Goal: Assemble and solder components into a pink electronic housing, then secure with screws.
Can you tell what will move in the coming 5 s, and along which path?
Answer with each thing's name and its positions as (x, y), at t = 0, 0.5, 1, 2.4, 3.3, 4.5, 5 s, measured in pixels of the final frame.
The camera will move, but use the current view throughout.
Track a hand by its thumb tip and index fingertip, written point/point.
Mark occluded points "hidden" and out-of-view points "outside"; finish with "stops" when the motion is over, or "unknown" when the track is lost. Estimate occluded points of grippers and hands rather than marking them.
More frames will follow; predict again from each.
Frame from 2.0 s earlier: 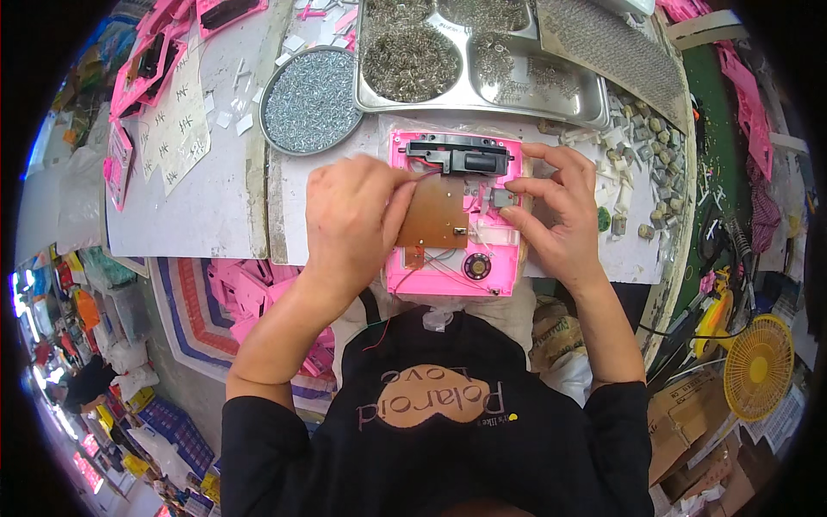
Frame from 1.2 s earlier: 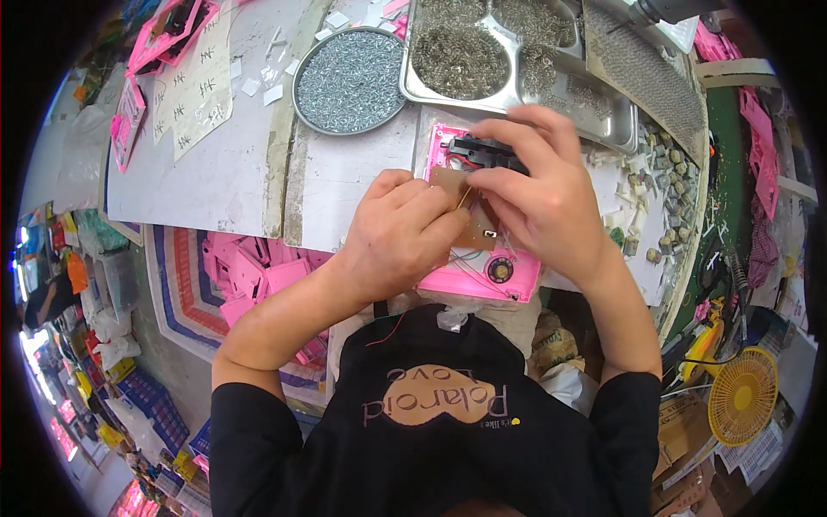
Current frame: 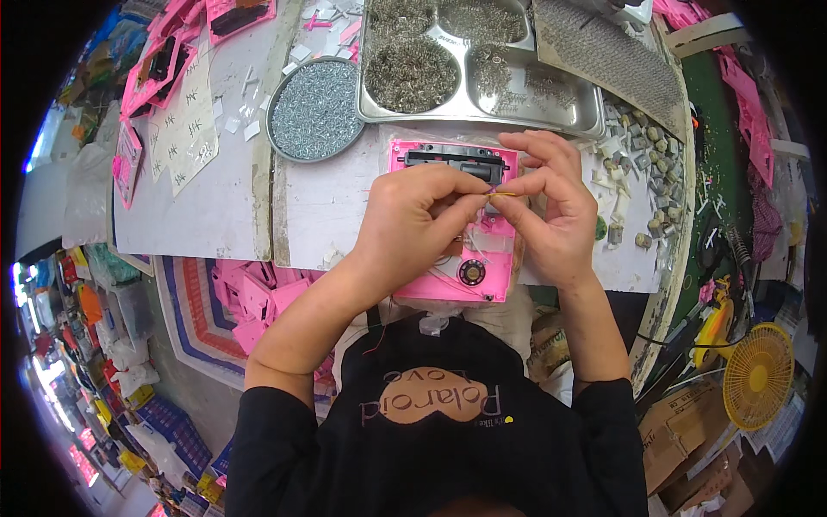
black soldering iron: hidden hidden (741, 330) (559, 270) (559, 277) (555, 274) (564, 274)
right hand: (493, 203)/(503, 194) (715, 284)/(719, 278) (748, 348)/(744, 347) (555, 290)/(567, 267) (549, 296)/(568, 278) (546, 294)/(564, 277) unknown

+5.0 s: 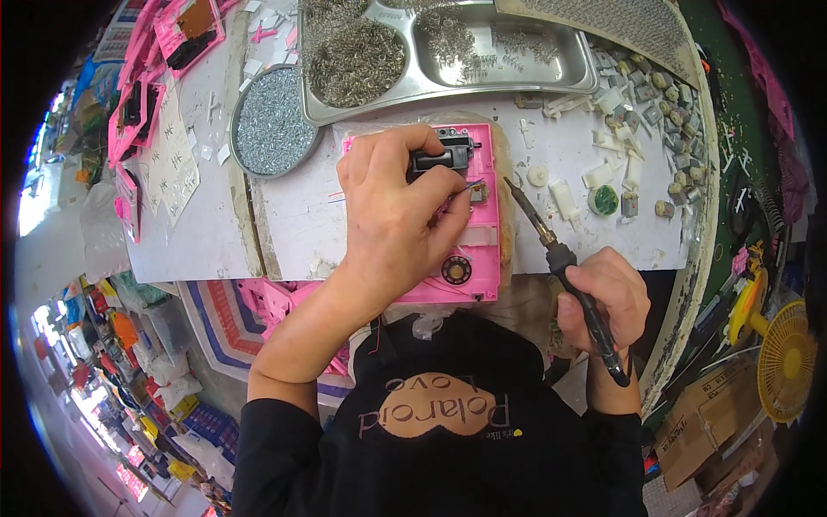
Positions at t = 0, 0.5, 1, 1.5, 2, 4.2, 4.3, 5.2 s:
black soldering iron: (563, 265) (574, 263) (558, 274) (555, 274) (565, 272) (469, 128) (469, 135) (527, 254)
yellow and purple wire pair: (473, 185) (473, 190) hidden hidden hidden hidden hidden (441, 201)
left hand: (455, 199)/(453, 190) (458, 205)/(459, 195) (458, 212)/(460, 203) (458, 210)/(459, 201) (458, 210)/(459, 202) (421, 180)/(420, 172) (418, 180)/(417, 172) (416, 188)/(405, 183)

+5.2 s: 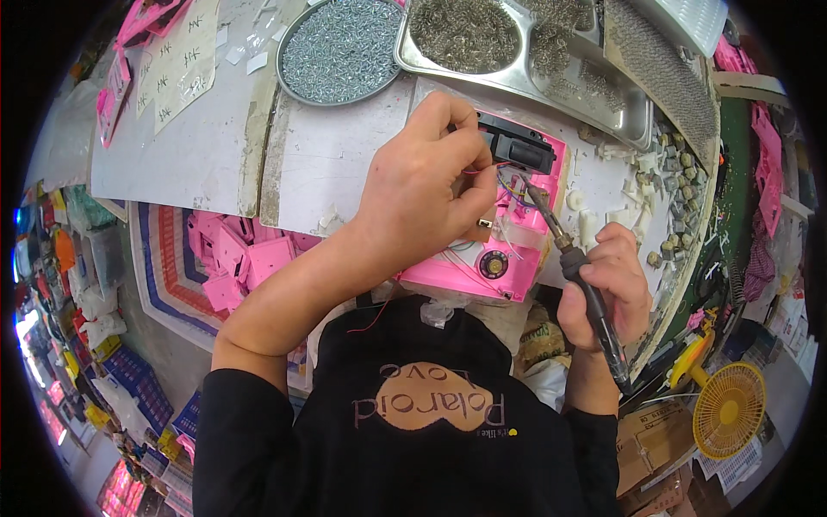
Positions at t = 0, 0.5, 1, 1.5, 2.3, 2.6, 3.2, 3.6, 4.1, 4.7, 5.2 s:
black soldering iron: (576, 266) (565, 256) (565, 257) (572, 253) (568, 246) (569, 245) (589, 263) (591, 263) (631, 273) (574, 195) (600, 311)
red and blue wire pair: (499, 165) (498, 164) (497, 164) (497, 164) (495, 164) (497, 163) (499, 162) (499, 163) (467, 155) stops
thin white wire pair: (463, 264) (463, 264) (463, 264) (463, 264) (463, 264) (463, 264) (463, 264) (463, 264) (495, 243) (528, 221) (502, 248)
left hand: (482, 173)/(475, 165) (481, 174)/(478, 162) (481, 175)/(476, 164) (481, 174)/(477, 165) (483, 168)/(480, 162) (482, 169)/(478, 161) (483, 168)/(474, 166) (482, 169)/(476, 162) (496, 235)/(509, 221) (506, 226)/(503, 215) (490, 245)/(496, 237)
right hand: (560, 280)/(587, 266) (549, 267)/(575, 252) (546, 263)/(567, 256) (559, 261)/(577, 248) (554, 254)/(573, 240) (553, 254)/(574, 239) (576, 274)/(601, 260) (577, 277)/(603, 264) (619, 291)/(647, 276) (527, 225)/(570, 180) (612, 333)/(613, 310)

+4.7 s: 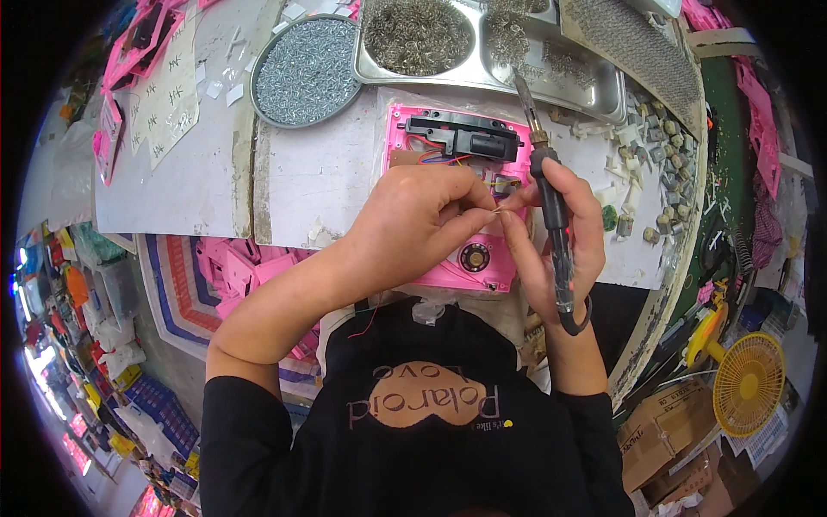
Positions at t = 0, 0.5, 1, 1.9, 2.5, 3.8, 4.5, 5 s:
black soldering iron: (547, 178) (589, 294) (562, 290) (576, 294) (564, 292) (742, 325) hidden hidden
yellow and purple wire pair: (457, 160) (457, 160) (457, 160) (457, 160) (457, 160) (457, 160) (457, 160) (497, 177)
thin white wire pair: (498, 209) (480, 240) (482, 244) (483, 246) (487, 251) hidden hidden hidden
left hand: (482, 219)/(479, 208) (471, 239)/(475, 230) (471, 239)/(472, 229) (467, 244)/(474, 235) (461, 250)/(474, 239) (455, 268)/(473, 255) (437, 255)/(470, 235) (471, 234)/(498, 189)
right hand: (505, 215)/(537, 163) (604, 315)/(602, 291) (561, 301)/(557, 283) (582, 311)/(581, 288) (563, 302)/(561, 283) (753, 328)/(751, 322) (528, 271)/(541, 268) (514, 184)/(534, 189)

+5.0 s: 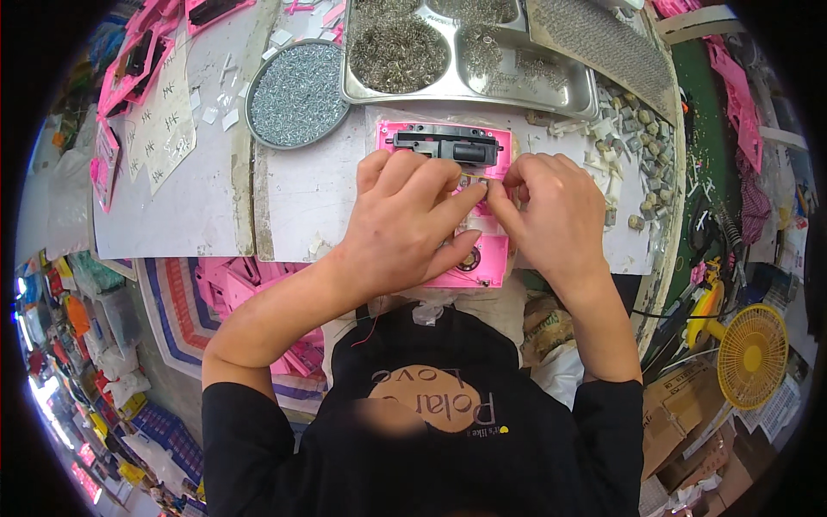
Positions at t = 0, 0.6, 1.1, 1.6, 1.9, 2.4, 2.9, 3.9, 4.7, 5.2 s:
yellow and purple wire pair: (481, 181) (489, 182) (492, 182) (496, 182) (499, 182) (502, 183) (502, 182) (501, 183) hidden hidden
left hand: (462, 236)/(482, 192) (469, 233)/(484, 187) (457, 204)/(472, 188) (474, 212)/(483, 197) stops
right hand: (498, 187)/(517, 190) (513, 191)/(515, 189) (511, 190)/(519, 188) (509, 192)/(523, 191) (509, 191)/(522, 191) (516, 193)/(524, 193) (522, 189)/(527, 183) (513, 197)/(521, 198) (514, 197)/(523, 184) (521, 197)/(524, 188)

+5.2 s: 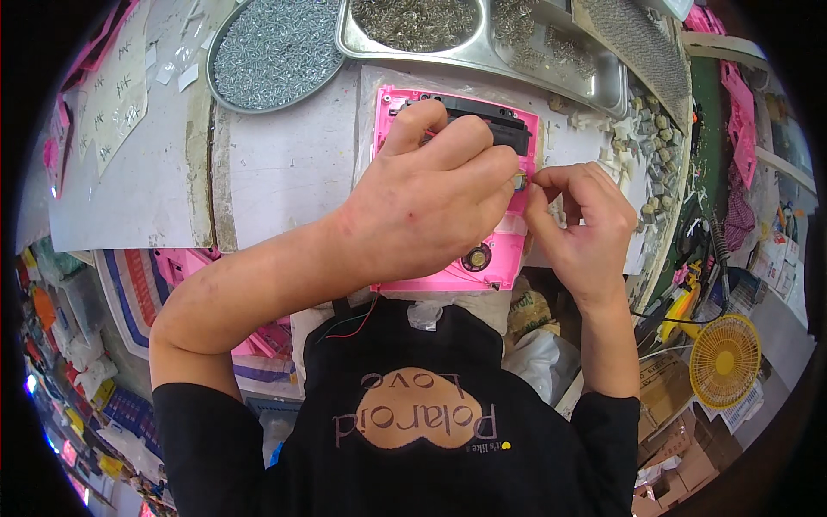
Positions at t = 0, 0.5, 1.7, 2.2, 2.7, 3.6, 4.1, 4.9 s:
pink plastic cover panel: hidden hidden hidden (698, 2) (804, 229) (481, 196) (472, 188) (453, 187)
left hand: (479, 204)/(501, 187) (479, 203)/(501, 188) (451, 184)/(490, 166) (444, 201)/(512, 173) (476, 151)/(564, 79) (458, 231)/(408, 94) (440, 214)/(406, 104) (381, 238)/(375, 171)
right hand: (536, 192)/(543, 183) (526, 188)/(544, 191) (698, 60)/(693, 55) unknown

